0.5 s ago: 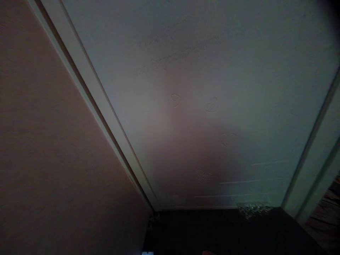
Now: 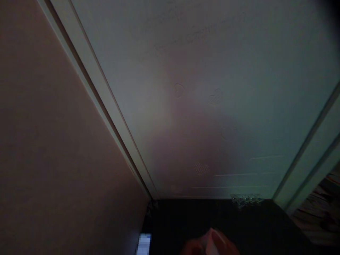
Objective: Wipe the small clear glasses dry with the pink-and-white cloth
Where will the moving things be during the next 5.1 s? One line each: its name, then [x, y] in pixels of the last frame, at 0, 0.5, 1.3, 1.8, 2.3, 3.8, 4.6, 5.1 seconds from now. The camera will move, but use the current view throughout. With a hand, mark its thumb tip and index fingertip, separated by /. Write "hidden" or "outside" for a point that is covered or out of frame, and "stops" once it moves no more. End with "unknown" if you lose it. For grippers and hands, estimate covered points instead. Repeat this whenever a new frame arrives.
small clear stemmed glass: hidden hidden outside hidden hidden hidden [204, 250] [206, 254]
pink-and-white cloth: hidden [213, 252] [209, 246] [207, 245] [207, 241] [211, 246] stops

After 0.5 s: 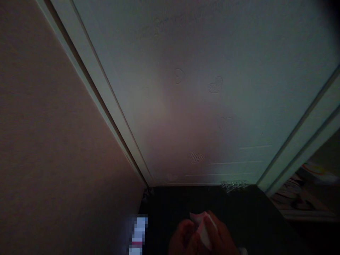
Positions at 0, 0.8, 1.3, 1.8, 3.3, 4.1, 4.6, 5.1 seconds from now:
small clear stemmed glass: hidden [193, 232] hidden hidden hidden [196, 226] [198, 229] [188, 211]
pink-and-white cloth: [203, 228] [201, 223] [199, 222] [199, 219] [203, 222] [202, 222] [203, 224] [213, 223]
left hand: [198, 232]/[196, 228] [192, 225]/[194, 231] [193, 221]/[194, 223] [197, 223]/[196, 224] [204, 231]/[199, 232] [198, 226]/[194, 231] [200, 229]/[195, 233] [180, 219]/[183, 212]
right hand: [199, 230]/[200, 222] [201, 227]/[198, 231] [200, 209]/[194, 212] [204, 204]/[197, 212] [204, 205]/[196, 214] [199, 208]/[193, 213] [201, 209]/[192, 216] [222, 193]/[215, 200]

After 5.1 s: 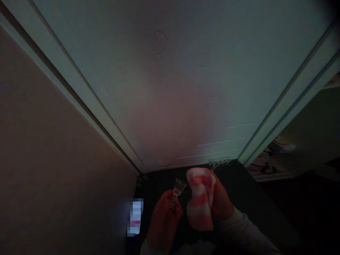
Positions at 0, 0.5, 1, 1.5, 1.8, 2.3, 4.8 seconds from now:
small clear stemmed glass: [177, 191] [186, 196] [187, 207] [188, 204] [186, 207] [187, 205] hidden
pink-and-white cloth: [200, 198] [194, 191] [198, 200] [197, 199] [196, 200] [198, 199] hidden
left hand: [170, 200]/[173, 193] [185, 206]/[182, 195] [188, 220]/[186, 202] [189, 215]/[187, 200] [191, 221]/[186, 203] [188, 217]/[184, 210] unknown
right hand: [209, 171]/[202, 178] [194, 193]/[188, 190] [192, 203]/[191, 211] [197, 191]/[190, 203] [187, 205]/[190, 204] [198, 189]/[193, 203] unknown

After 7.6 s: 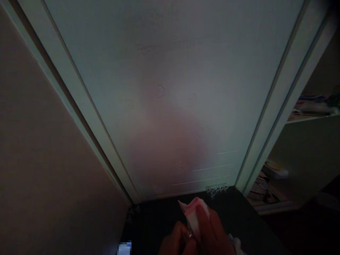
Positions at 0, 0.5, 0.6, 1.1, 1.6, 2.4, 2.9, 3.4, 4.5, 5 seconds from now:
small clear stemmed glass: hidden [188, 230] [190, 233] [188, 226] [187, 240] [177, 236] [176, 240] [177, 239] [175, 240] [176, 238]
pink-and-white cloth: hidden [193, 213] [194, 215] [195, 224] [197, 233] [189, 242] [183, 239] [190, 249] [185, 242] [185, 239]

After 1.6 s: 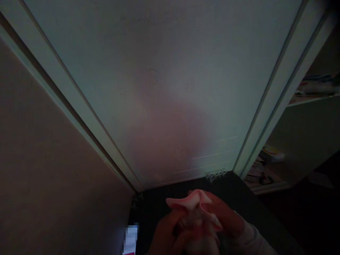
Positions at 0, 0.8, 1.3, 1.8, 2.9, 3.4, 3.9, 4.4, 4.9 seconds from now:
small clear stemmed glass: [187, 222] [178, 218] [177, 222] [178, 221] [176, 222] [177, 220] [178, 223] [176, 224] [181, 230]
pink-and-white cloth: [197, 215] [189, 223] [183, 220] [191, 229] [185, 223] [186, 221] [186, 224] [186, 224] [191, 235]
left hand: [192, 232]/[193, 217] [168, 214]/[173, 216] [165, 219]/[169, 205] [166, 212]/[172, 211] [166, 220]/[166, 206] [166, 222]/[171, 207] [166, 222]/[171, 207] [171, 226]/[170, 209] [170, 224]/[176, 221]
right hand: [199, 206]/[193, 207] [184, 217]/[193, 215] [183, 216]/[176, 223] [179, 219]/[189, 227] [181, 219]/[174, 223] [182, 218]/[173, 222] [183, 222]/[175, 222] [183, 225]/[182, 224] [190, 231]/[183, 232]

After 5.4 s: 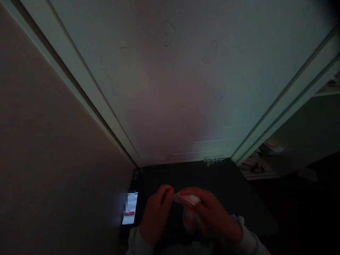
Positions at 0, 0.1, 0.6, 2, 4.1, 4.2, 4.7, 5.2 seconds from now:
small clear stemmed glass: [180, 198] [180, 198] [183, 197] [180, 186] [184, 166] [181, 169] [174, 181] [170, 180]
pink-and-white cloth: [190, 208] [191, 208] [194, 208] [190, 193] [185, 175] [185, 179] [181, 191] [176, 185]
left hand: [171, 190]/[176, 194] [172, 192]/[176, 193] [175, 194]/[178, 189] [174, 189]/[176, 181] [176, 184]/[180, 176] [171, 180]/[174, 175] [176, 183]/[176, 178] [171, 182]/[170, 177]
right hand: [189, 200]/[179, 196] [191, 199]/[178, 196] [192, 199]/[182, 198] [188, 189]/[179, 186] [189, 169]/[178, 171] [188, 170]/[179, 171] [179, 187]/[173, 189] [172, 184]/[169, 188]

